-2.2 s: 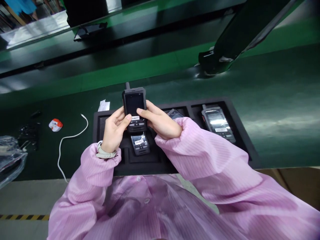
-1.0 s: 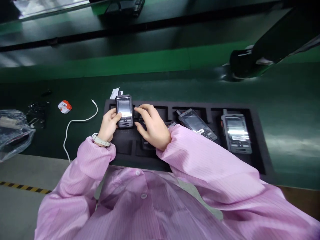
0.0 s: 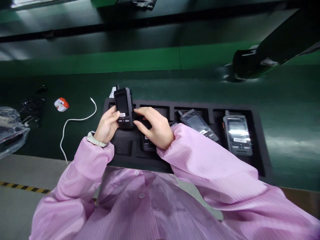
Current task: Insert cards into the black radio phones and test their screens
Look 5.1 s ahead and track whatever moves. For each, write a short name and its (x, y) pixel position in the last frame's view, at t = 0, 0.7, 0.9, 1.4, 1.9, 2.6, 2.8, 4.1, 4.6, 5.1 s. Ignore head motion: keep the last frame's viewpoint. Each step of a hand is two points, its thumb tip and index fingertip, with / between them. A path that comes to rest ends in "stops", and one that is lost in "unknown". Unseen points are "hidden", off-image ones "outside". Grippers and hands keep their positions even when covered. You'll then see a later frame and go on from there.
black radio phone: (123, 108) (125, 109) (125, 110) (126, 110) (137, 113) (143, 119) (144, 118) (135, 114) (132, 114) (132, 115)
left hand: (124, 111)/(125, 107) (126, 115)/(125, 113) (126, 116)/(125, 114) (127, 117)/(125, 113) (137, 123)/(127, 107) (140, 131)/(139, 117) (140, 130)/(144, 116) (133, 117)/(122, 100) (129, 116)/(121, 103) (130, 117)/(121, 104)
right hand: (134, 121)/(132, 113) (134, 129)/(130, 124) (135, 129)/(131, 125) (135, 130)/(131, 127) (140, 120)/(134, 110) (143, 126)/(137, 116) (143, 124)/(138, 111) (139, 118)/(136, 109) (141, 123)/(132, 109) (139, 128)/(132, 109)

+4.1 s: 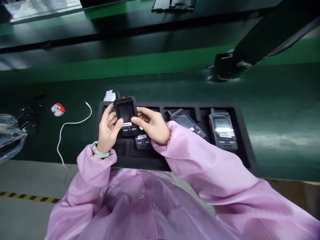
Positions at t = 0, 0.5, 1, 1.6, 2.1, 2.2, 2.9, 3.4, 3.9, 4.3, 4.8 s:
black radio phone: (127, 116) (124, 116) (124, 117) (118, 116) (118, 116) (118, 115) (124, 116) (127, 119) stops
left hand: (124, 119)/(115, 103) (121, 118)/(115, 106) (122, 119)/(114, 108) (115, 118)/(116, 107) (115, 120)/(114, 110) (115, 119)/(113, 109) (122, 121)/(114, 107) (125, 124)/(117, 108) stops
right hand: (129, 119)/(128, 112) (133, 124)/(125, 111) (131, 129)/(124, 112) (125, 134)/(124, 117) (125, 139)/(133, 129) (127, 135)/(133, 121) (128, 131)/(126, 117) (128, 135)/(131, 120) stops

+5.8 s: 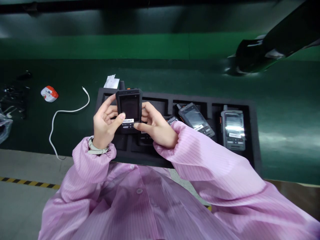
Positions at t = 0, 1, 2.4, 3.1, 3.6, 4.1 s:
black radio phone: (129, 111) (129, 111) (116, 123) stops
left hand: (127, 115)/(116, 95) (126, 114)/(116, 95) (112, 121)/(106, 108) (108, 122)/(102, 101) (104, 119)/(99, 98) (104, 134)/(106, 126)
right hand: (133, 128)/(134, 112) (132, 128)/(134, 112) (117, 142)/(113, 102) (120, 168)/(114, 131) unknown

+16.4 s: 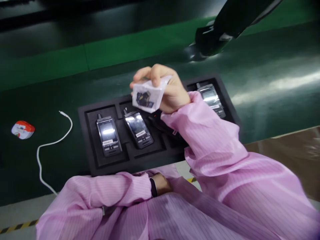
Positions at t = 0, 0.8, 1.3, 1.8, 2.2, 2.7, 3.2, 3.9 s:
black radio phone: (109, 136) (109, 136) (109, 136) (109, 140) (108, 137) (115, 120) (118, 97) (115, 107)
small white paper packet: (149, 95) (139, 89) stops
right hand: (149, 90)/(154, 89) (133, 99)/(126, 84) (125, 122)/(112, 117) (121, 146)/(114, 131) (118, 148)/(116, 129) (127, 132)/(116, 112) (125, 105)/(118, 92) (123, 119)/(116, 108)

